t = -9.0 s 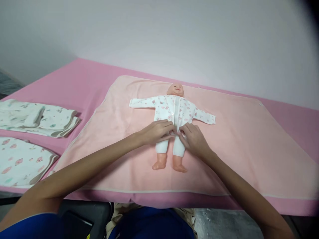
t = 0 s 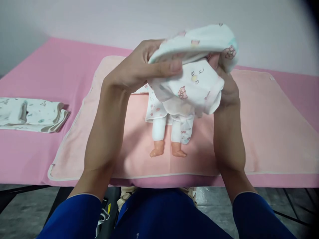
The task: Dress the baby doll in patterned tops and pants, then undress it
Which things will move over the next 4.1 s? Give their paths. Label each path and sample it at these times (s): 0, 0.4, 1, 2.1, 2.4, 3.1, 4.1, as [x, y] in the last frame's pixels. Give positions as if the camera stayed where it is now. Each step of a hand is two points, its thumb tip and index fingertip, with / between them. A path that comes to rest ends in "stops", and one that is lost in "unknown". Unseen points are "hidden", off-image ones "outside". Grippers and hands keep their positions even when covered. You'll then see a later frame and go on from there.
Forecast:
white baby pants with pink print: [192, 73] [185, 105] [178, 137] [162, 153] [165, 152] [173, 143] [178, 137]
left hand: [183, 57]/[176, 66] [178, 94]/[179, 99] [174, 117]/[182, 119] [151, 152]/[150, 153] [149, 146]/[152, 143] [178, 138]/[177, 134] [180, 133]/[183, 135]

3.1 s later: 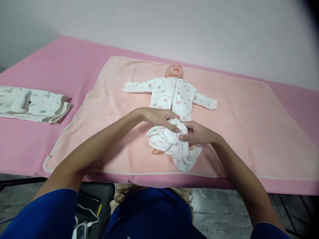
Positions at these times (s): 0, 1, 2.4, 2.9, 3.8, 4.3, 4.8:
white baby pants with pink print: [173, 141] [177, 140] [175, 134] [178, 135] [180, 135] [184, 143] [178, 137]
left hand: [179, 135]/[178, 132] [181, 130]/[184, 133] [176, 131]/[179, 133] [172, 142]/[174, 140] [179, 150]/[177, 145] [178, 147]/[181, 139] [176, 142]/[178, 130]
right hand: [179, 140]/[179, 136] [186, 136]/[187, 141] [184, 126]/[173, 125] [186, 131]/[181, 136] [185, 141]/[183, 136] [193, 158]/[196, 152] [187, 145]/[185, 135]

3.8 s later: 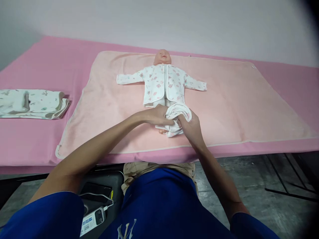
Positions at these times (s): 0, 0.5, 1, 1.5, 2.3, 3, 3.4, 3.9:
white baby pants with pink print: [175, 119] [180, 126] [174, 121] [171, 121] [175, 130] [173, 131] [172, 123] [169, 114]
left hand: [173, 125]/[172, 123] [174, 125]/[176, 118] [171, 119]/[171, 109] [170, 114]/[166, 109] [125, 89]/[118, 92] [167, 113]/[166, 115] [168, 102]/[163, 105] [158, 92]/[155, 90]
right hand: [178, 115]/[176, 113] [187, 132]/[190, 127] [181, 120]/[178, 113] [185, 115]/[183, 111] [206, 95]/[207, 99] [174, 109]/[173, 112] [173, 107]/[176, 108] [177, 89]/[179, 93]

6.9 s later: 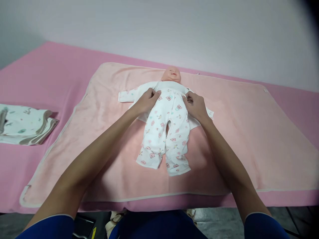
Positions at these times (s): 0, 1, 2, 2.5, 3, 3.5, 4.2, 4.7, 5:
left hand: [164, 89]/[157, 98] [141, 158]/[139, 148] [177, 168]/[169, 160] [149, 169]/[145, 160] [138, 175]/[140, 174] [152, 125]/[154, 119] [154, 125]/[154, 127] [150, 129]/[148, 128] [159, 127]/[158, 126]
right hand: [181, 95]/[186, 102] [155, 170]/[161, 164] [191, 166]/[191, 164] [180, 174]/[185, 168] [164, 174]/[161, 175] [182, 131]/[178, 125] [183, 128]/[185, 130] [181, 130]/[181, 131] unknown

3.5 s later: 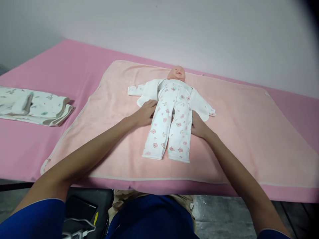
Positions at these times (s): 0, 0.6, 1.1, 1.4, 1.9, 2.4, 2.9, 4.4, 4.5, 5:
left hand: [157, 117]/[159, 112] [159, 116]/[159, 119] [155, 121]/[153, 119] [164, 119]/[163, 119] [168, 135]/[164, 129] [163, 147]/[165, 140] [151, 146]/[142, 142] [169, 128]/[170, 125] [170, 126]/[174, 120] [159, 113]/[158, 106]
right hand: [184, 124]/[181, 119] [186, 122]/[187, 124] [184, 124]/[183, 125] unknown

